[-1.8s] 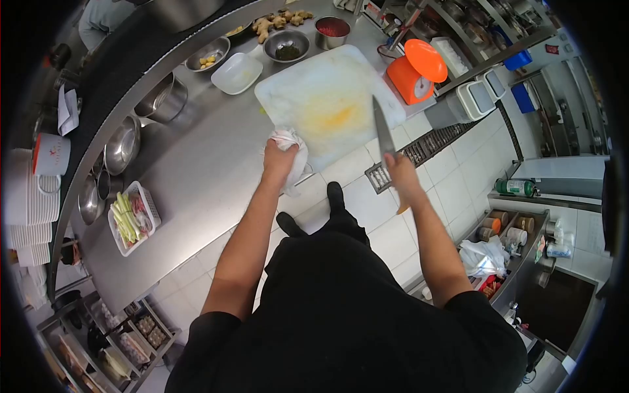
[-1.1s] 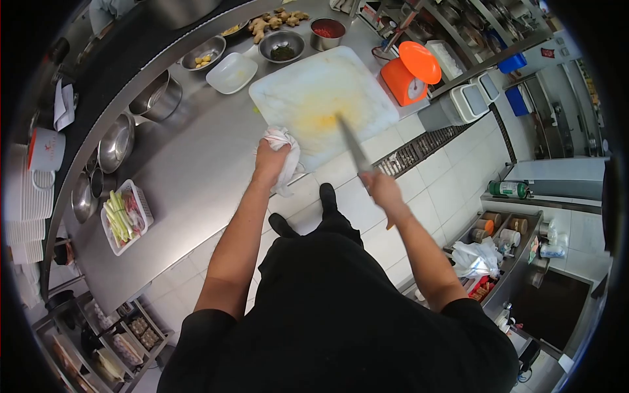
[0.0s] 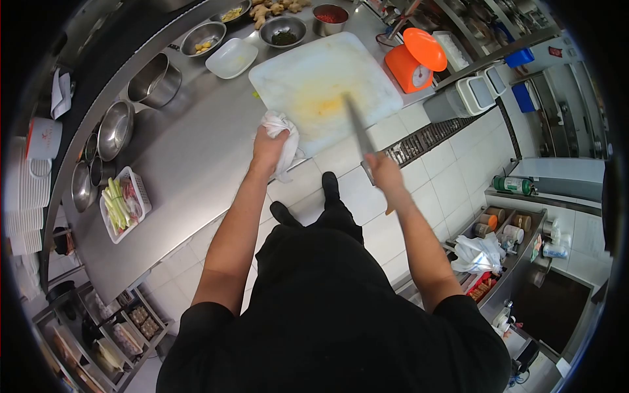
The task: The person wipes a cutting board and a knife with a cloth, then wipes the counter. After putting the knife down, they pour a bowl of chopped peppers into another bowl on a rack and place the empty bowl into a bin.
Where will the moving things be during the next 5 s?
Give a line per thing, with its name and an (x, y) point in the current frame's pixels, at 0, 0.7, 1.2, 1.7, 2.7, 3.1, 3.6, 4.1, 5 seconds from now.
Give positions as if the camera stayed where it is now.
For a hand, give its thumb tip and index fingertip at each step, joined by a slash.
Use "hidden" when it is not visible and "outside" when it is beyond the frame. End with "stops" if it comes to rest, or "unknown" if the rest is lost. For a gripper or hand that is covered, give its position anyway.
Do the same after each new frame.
kitchen knife with yellow handle: (367, 145) (367, 141) (364, 141) (322, 155) (345, 142) (360, 140) (339, 141) (391, 128) (370, 117)
right hand: (368, 156)/(376, 162) (366, 150)/(373, 159) (366, 153)/(375, 158) (326, 167)/(335, 169) (354, 150)/(362, 154) (360, 151)/(368, 156) (339, 151)/(348, 156) (387, 133)/(393, 143) (371, 123)/(377, 131)

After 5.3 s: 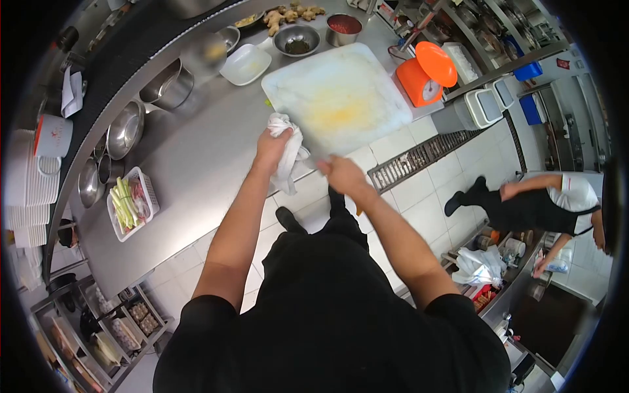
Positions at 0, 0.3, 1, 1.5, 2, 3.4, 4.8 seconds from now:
kitchen knife with yellow handle: (319, 156) (387, 121) (321, 162) (396, 165) (374, 156) (366, 132) (291, 127)
white cloth: (288, 146) (288, 146) (287, 147) (295, 154) (294, 153) (264, 149) (270, 160)
left hand: (291, 131)/(283, 131) (291, 130)/(284, 129) (290, 131)/(285, 128) (297, 145)/(289, 138) (298, 145)/(290, 140) (269, 138)/(261, 130) (269, 149)/(272, 146)
right hand: (323, 163)/(331, 167) (382, 126)/(384, 140) (329, 175)/(336, 178) (399, 173)/(404, 179) (374, 166)/(378, 176) (370, 147)/(373, 153) (296, 135)/(295, 146)

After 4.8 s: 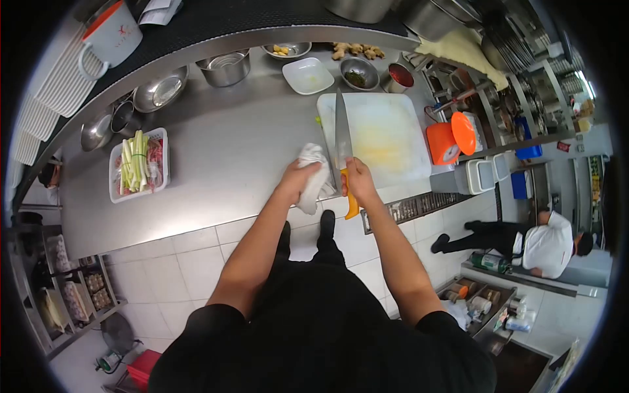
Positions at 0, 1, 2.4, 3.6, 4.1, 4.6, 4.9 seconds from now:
kitchen knife with yellow handle: (345, 150) (408, 146) (328, 150) (362, 143) (347, 150) (409, 148) (356, 148)
white cloth: (313, 173) (327, 173) (313, 175) (331, 171) (315, 174) (333, 173) (333, 171)
left hand: (318, 163)/(317, 161) (331, 166)/(320, 149) (318, 165)/(319, 160) (336, 166)/(327, 157) (323, 163)/(316, 156) (338, 168)/(327, 155) (338, 167)/(328, 156)
right hand: (348, 159)/(341, 169) (410, 158)/(413, 160) (332, 160)/(333, 165) (363, 162)/(365, 160) (352, 161)/(351, 166) (403, 164)/(405, 164) (359, 168)/(362, 165)

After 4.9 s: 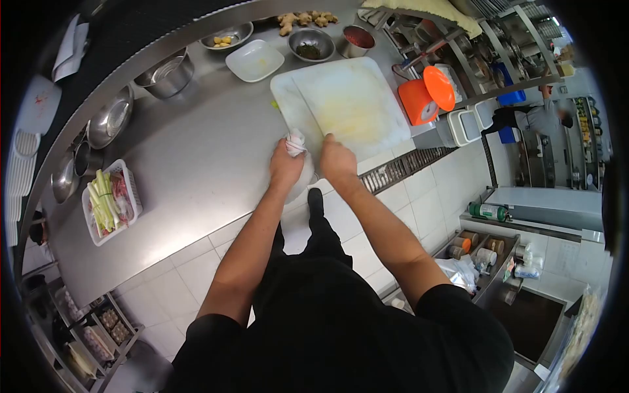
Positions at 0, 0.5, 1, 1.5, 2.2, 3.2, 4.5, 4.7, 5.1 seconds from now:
kitchen knife with yellow handle: (320, 127) (290, 142) (384, 113) (295, 142) (388, 113) (376, 104) (309, 124) (377, 105) (302, 128)
white cloth: (301, 157) (279, 169) (301, 169) (289, 172) (302, 159) (293, 160) stops
left hand: (304, 152)/(292, 142) (280, 151)/(276, 145) (306, 159)/(293, 150) (296, 160)/(293, 151) (306, 151)/(288, 141) (297, 139)/(288, 134) stops
right hand: (328, 148)/(331, 144) (296, 154)/(298, 161) (386, 131)/(388, 130) (302, 158)/(307, 162) (391, 129)/(393, 129) (378, 123)/(380, 120) (318, 136)/(321, 138) (382, 121)/(383, 121) (313, 145)/(316, 143)

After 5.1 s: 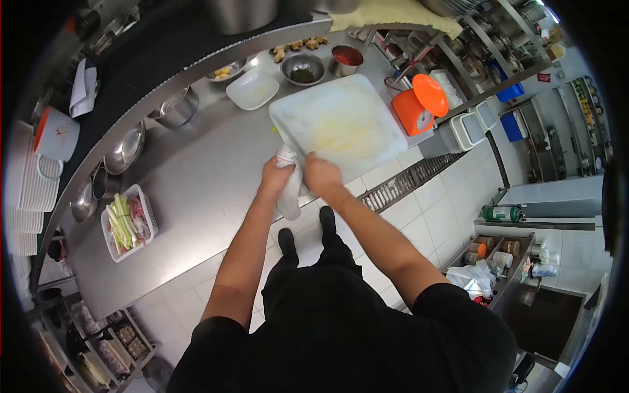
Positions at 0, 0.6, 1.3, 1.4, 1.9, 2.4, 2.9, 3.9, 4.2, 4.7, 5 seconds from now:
kitchen knife with yellow handle: (299, 149) (359, 135) (305, 154) (306, 152) (327, 166) (335, 175) (291, 160) (312, 161) (376, 157) (397, 131) (392, 132)
white cloth: (291, 181) (293, 183) (257, 191) (256, 184) (257, 195) (274, 205) (281, 176) (285, 172) (272, 191) (295, 185) (303, 187)
left hand: (294, 164)/(290, 158) (296, 167)/(290, 161) (252, 182)/(255, 172) (247, 177)/(248, 164) (256, 205)/(217, 183) (279, 200)/(262, 184) (279, 174)/(286, 165) (281, 157)/(293, 154) (270, 181)/(252, 166) (298, 169)/(283, 164) (314, 176)/(297, 169)
right hand: (310, 165)/(314, 163) (365, 149)/(367, 148) (314, 164)/(309, 170) (315, 164)/(310, 168) (333, 178)/(328, 182) (338, 186)/(336, 191) (296, 177)/(294, 181) (316, 174)/(313, 179) (378, 173)/(379, 172) (401, 144)/(404, 144) (396, 149)/(399, 146)

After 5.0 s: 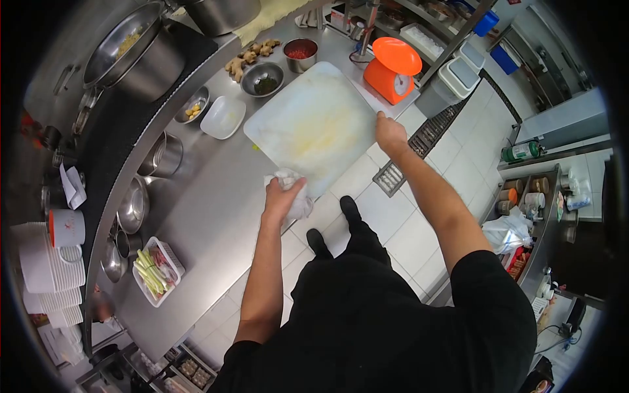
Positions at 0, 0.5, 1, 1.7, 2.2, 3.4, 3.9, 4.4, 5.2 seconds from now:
kitchen knife with yellow handle: (370, 108) (297, 176) (381, 111) (359, 124) (289, 179) (356, 122) (333, 129) (285, 169) (287, 168)
white cloth: (295, 195) (295, 198) (304, 203) (306, 205) (301, 206) (303, 200) (302, 200) (296, 201) (290, 194)
left hand: (300, 181)/(286, 178) (292, 186)/(289, 180) (299, 190)/(296, 186) (299, 193)/(298, 189) (295, 193)/(297, 188) (295, 186)/(294, 181) (291, 188)/(292, 184) (289, 190)/(292, 185) (282, 183)/(285, 177)
right hand: (380, 124)/(383, 120) (319, 194)/(320, 189) (391, 125)/(392, 122) (370, 138)/(371, 136) (315, 197)/(316, 190) (368, 136)/(369, 133) (347, 144)/(349, 140) (305, 186)/(306, 180) (303, 187)/(306, 182)

